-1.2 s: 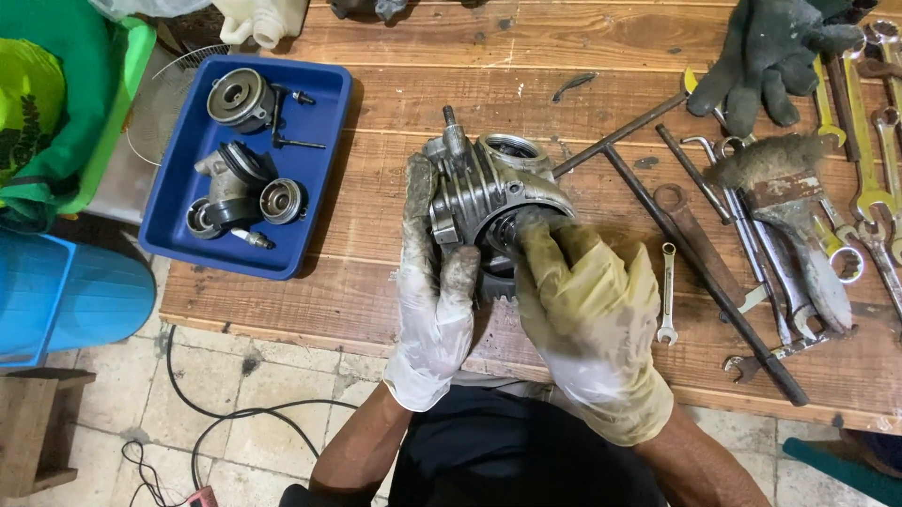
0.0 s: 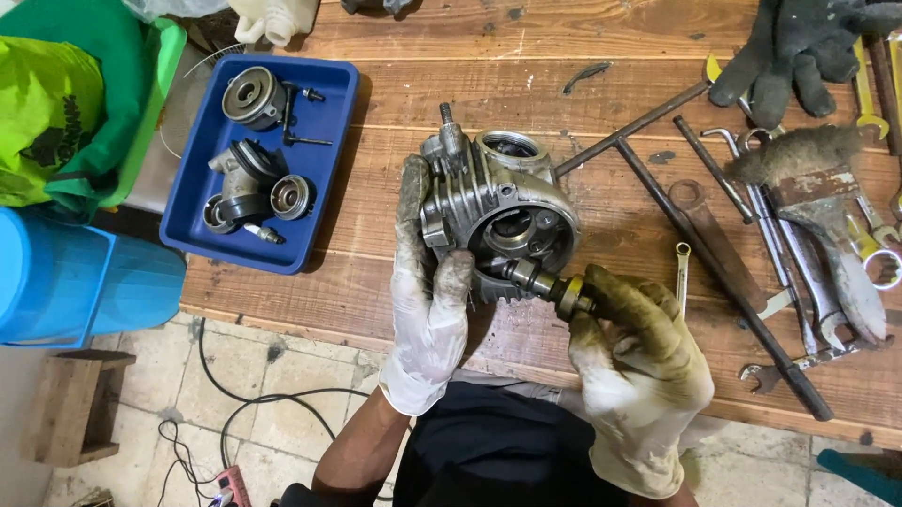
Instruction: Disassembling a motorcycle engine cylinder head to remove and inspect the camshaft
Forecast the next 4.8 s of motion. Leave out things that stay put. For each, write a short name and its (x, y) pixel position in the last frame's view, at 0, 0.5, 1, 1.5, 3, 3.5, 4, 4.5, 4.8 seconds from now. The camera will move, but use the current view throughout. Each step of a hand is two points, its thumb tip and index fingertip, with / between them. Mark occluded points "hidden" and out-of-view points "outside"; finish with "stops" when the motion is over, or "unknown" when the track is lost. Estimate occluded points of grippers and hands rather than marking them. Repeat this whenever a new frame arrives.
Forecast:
short steel camshaft: (550, 287) (551, 290) (592, 321) (616, 335) (612, 326) (552, 258) (505, 240) stops
left hand: (461, 252)/(411, 173) (464, 255)/(424, 189) (519, 344)/(490, 266) (558, 316)/(503, 215) (546, 317)/(529, 219) (481, 315)/(485, 276) (458, 300)/(469, 268) (474, 332)/(486, 277) (504, 341)/(498, 252)
right hand: (585, 310)/(602, 278) (565, 330)/(597, 285) (616, 345)/(640, 306) (655, 364)/(671, 318) (643, 355)/(682, 315) (567, 290)/(590, 256) (505, 276)/(513, 255) (514, 270)/(511, 260) (483, 295)/(499, 251)

